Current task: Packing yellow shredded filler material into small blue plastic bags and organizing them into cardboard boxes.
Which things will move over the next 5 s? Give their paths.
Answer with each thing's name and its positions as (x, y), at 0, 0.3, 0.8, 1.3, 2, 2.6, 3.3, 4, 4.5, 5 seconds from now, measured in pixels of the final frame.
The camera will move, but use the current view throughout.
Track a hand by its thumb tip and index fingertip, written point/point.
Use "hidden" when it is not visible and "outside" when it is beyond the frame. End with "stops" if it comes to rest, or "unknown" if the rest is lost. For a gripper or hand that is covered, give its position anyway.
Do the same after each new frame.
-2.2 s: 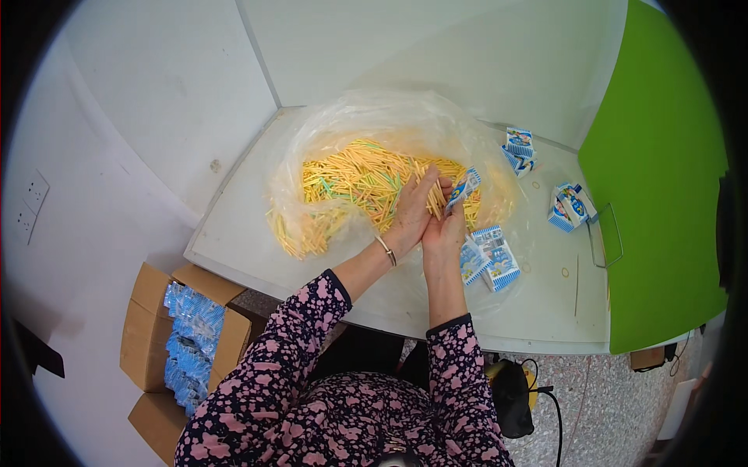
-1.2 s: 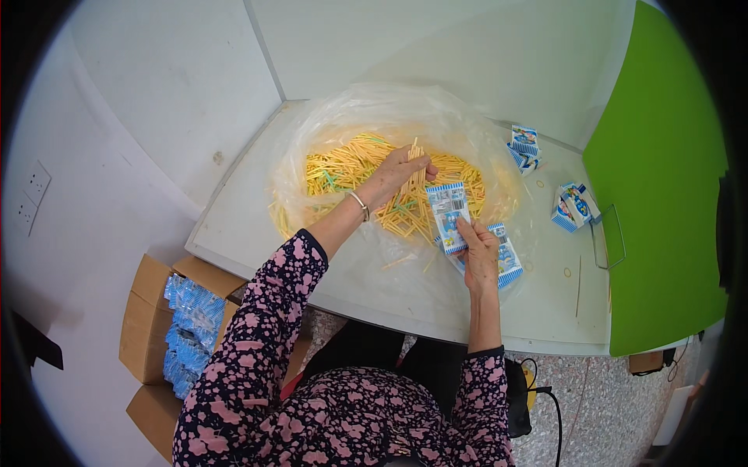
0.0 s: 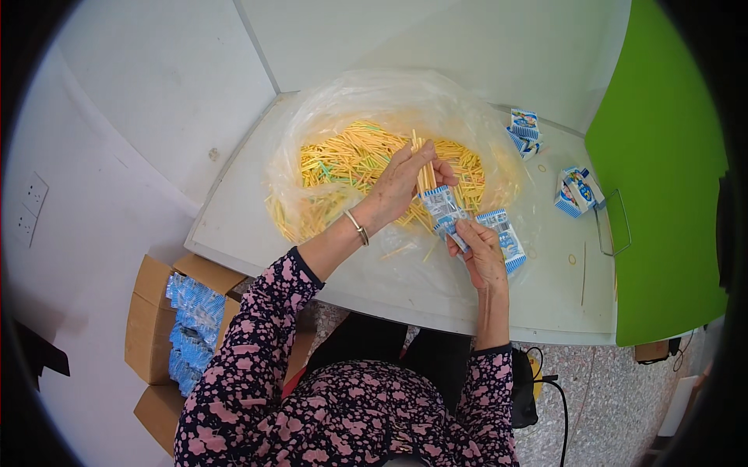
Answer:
small blue printed plastic bag: (448, 217) (441, 225) (445, 226) (442, 230) (432, 218) (417, 239) (364, 240) stops
small blue printed plastic bag: (466, 225) (466, 225) (466, 225) (466, 225) (466, 225) (466, 225) (468, 231) (432, 255) (419, 272) (421, 272)
bunch of yellow sticks: (424, 167) (426, 174) (424, 173) (427, 189) (433, 223) (418, 242) (391, 242) (364, 242) stops
left hand: (432, 143)/(442, 162) (438, 148)/(445, 170) (425, 143)/(439, 158) (423, 158)/(441, 176) (435, 196)/(442, 184) (429, 227)/(434, 206) (457, 221)/(453, 205) (433, 213)/(429, 206) (432, 196)/(426, 178) (426, 181)/(429, 174)
right hand: (461, 222)/(451, 232) (456, 233)/(448, 237) (458, 238)/(448, 237) (454, 236)/(445, 235) (444, 226)/(437, 215) (422, 253)/(418, 248) (477, 237)/(480, 233) (442, 251)/(443, 251) (427, 266)/(430, 262) (425, 264)/(430, 262)

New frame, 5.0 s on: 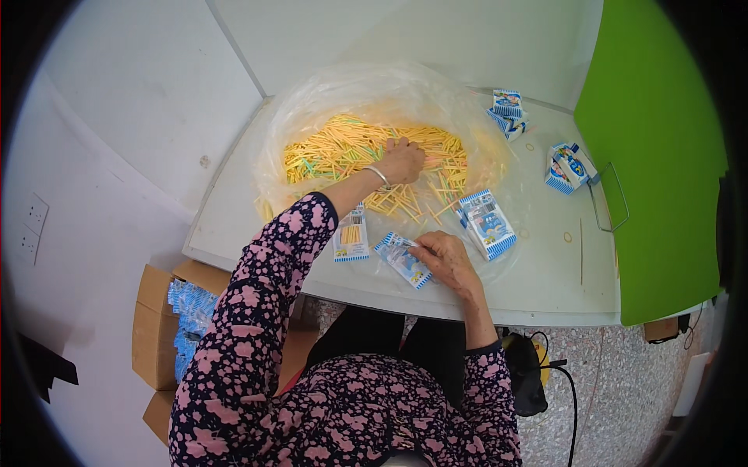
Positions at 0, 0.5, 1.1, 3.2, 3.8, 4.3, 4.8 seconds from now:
small blue printed plastic bag: (404, 259) (439, 207) (451, 173) (448, 221) (421, 212) (421, 212) (360, 222)
bunch of yellow sticks: (420, 161) (402, 140) (420, 174) hidden (434, 211) (431, 218) (367, 228)
left hand: (412, 170)/(416, 163) (415, 137)/(418, 145) (426, 159)/(425, 162) (437, 174)/(427, 179) (429, 171)/(427, 175) (434, 196)/(436, 174) (375, 205)/(377, 191)
right hand: (414, 252)/(419, 250) (443, 210)/(435, 210) (447, 179)/(440, 168) (465, 205)/(459, 196) (456, 205)/(448, 199) (430, 220)/(422, 219) (472, 215)/(483, 209)

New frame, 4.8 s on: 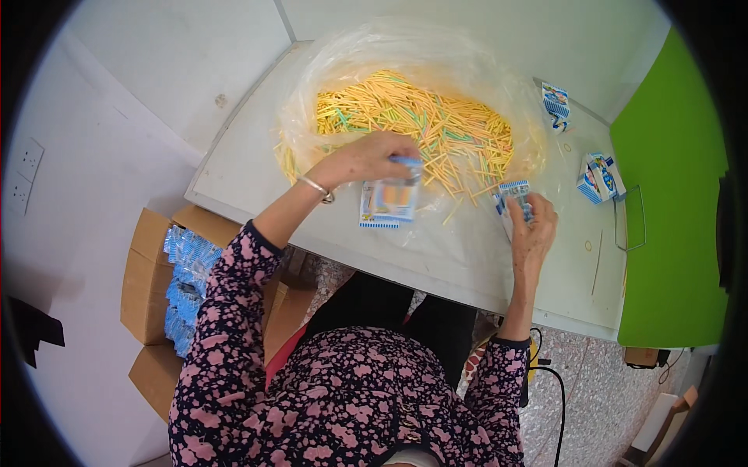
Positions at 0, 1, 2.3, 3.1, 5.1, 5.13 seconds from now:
small blue printed plastic bag: (517, 205) (482, 202) (472, 213) (456, 216) (476, 199) (476, 200)
left hand: (413, 173)/(417, 158) (479, 190)/(474, 185) (475, 192)/(472, 188) (444, 140)/(444, 122) (461, 106)/(467, 113) (462, 103)/(467, 112)
right hand: (507, 204)/(517, 199) (491, 208)/(498, 200) (482, 206)/(479, 213) (469, 211)/(473, 224) (485, 199)/(474, 208) (486, 199)/(474, 209)

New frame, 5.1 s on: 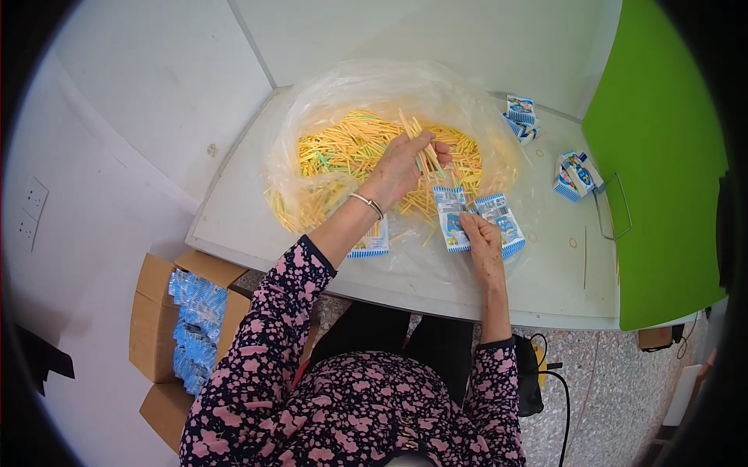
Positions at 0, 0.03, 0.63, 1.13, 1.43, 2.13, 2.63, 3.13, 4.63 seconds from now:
small blue printed plastic bag: (452, 218) (452, 218) (446, 226) (443, 231) (443, 232) (447, 231) (443, 203) (444, 189) (458, 207)
bunch of yellow sticks: (422, 146) (420, 144) (424, 150) (422, 157) (430, 166) (429, 181) (443, 205) (446, 194) (460, 211)
left hand: (428, 133)/(435, 139) (427, 131)/(434, 138) (435, 138)/(444, 150) (429, 140)/(441, 157) (442, 156)/(451, 172) (441, 176)/(458, 191) (439, 157)/(445, 150) (449, 173)/(455, 158) (404, 187)/(405, 174)
right hand: (463, 217)/(453, 227) (463, 216)/(453, 228) (456, 221)/(448, 233) (454, 225)/(447, 238) (453, 226)/(446, 240) (456, 223)/(447, 235) (455, 204)/(452, 215) (449, 198)/(442, 199) (454, 214)/(449, 215)

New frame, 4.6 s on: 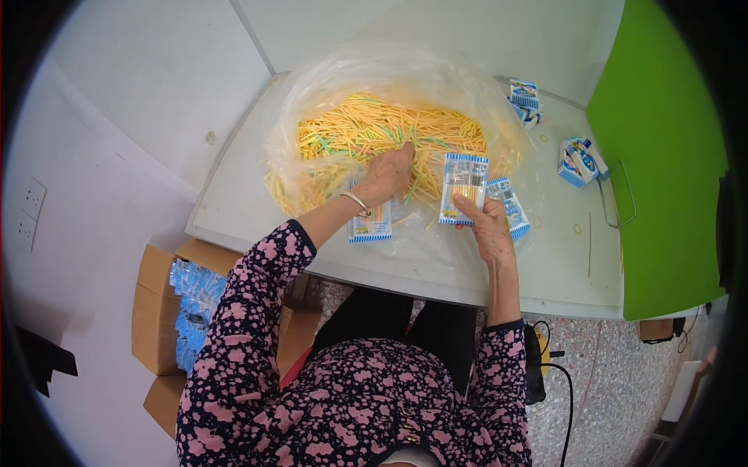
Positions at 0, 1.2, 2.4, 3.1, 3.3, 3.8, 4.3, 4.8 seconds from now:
small blue printed plastic bag: (463, 189) (381, 194) (373, 203) stops
small blue printed plastic bag: (508, 208) (497, 206) (454, 204) (449, 210) (435, 219) (433, 221) (436, 218) (464, 196)
bunch of yellow sticks: (464, 194) (382, 199) hidden (372, 206) stops
left hand: (406, 170)/(407, 157) (387, 178)/(382, 179) (444, 190)/(442, 182) (444, 164)/(443, 159) (438, 144)/(440, 129) (453, 128)/(453, 120) (442, 127)/(440, 121) (443, 123)/(448, 131)
right hand: (458, 197)/(453, 198) (495, 199)/(508, 193) (458, 205)/(459, 206) (457, 207)/(457, 222) (443, 215)/(444, 227) (438, 221)/(440, 229) (441, 214)/(443, 227) (471, 193)/(462, 194)

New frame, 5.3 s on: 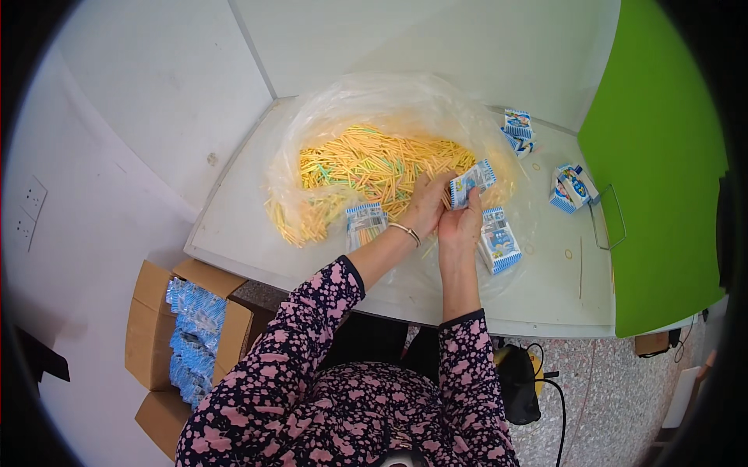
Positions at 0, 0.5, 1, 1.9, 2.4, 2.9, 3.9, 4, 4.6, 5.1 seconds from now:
small blue printed plastic bag: (471, 183) (468, 179) (453, 204) (449, 233) (448, 239) (452, 245) (451, 254) (452, 252) (446, 230) (445, 234)
bunch of yellow sticks: (443, 194) (436, 169) (416, 146) (442, 166) (436, 173) (432, 189) (442, 202) (441, 205) (446, 237) (444, 241)
left hand: (452, 173)/(457, 176) (445, 163)/(454, 171) (424, 132)/(431, 146) (453, 154)/(458, 173) (444, 158)/(452, 171) (427, 163)/(447, 187) (452, 193)/(468, 215) (455, 200)/(468, 222) (453, 214)/(460, 198) (455, 226)/(459, 208)
right hand: (478, 187)/(471, 177) (480, 184)/(474, 178) (463, 205)/(458, 205) (460, 228)/(454, 236) (458, 235)/(451, 240) (462, 238)/(454, 248) (459, 250)/(450, 255) (459, 248)/(450, 252) (456, 235)/(448, 224) (445, 244)/(438, 239)

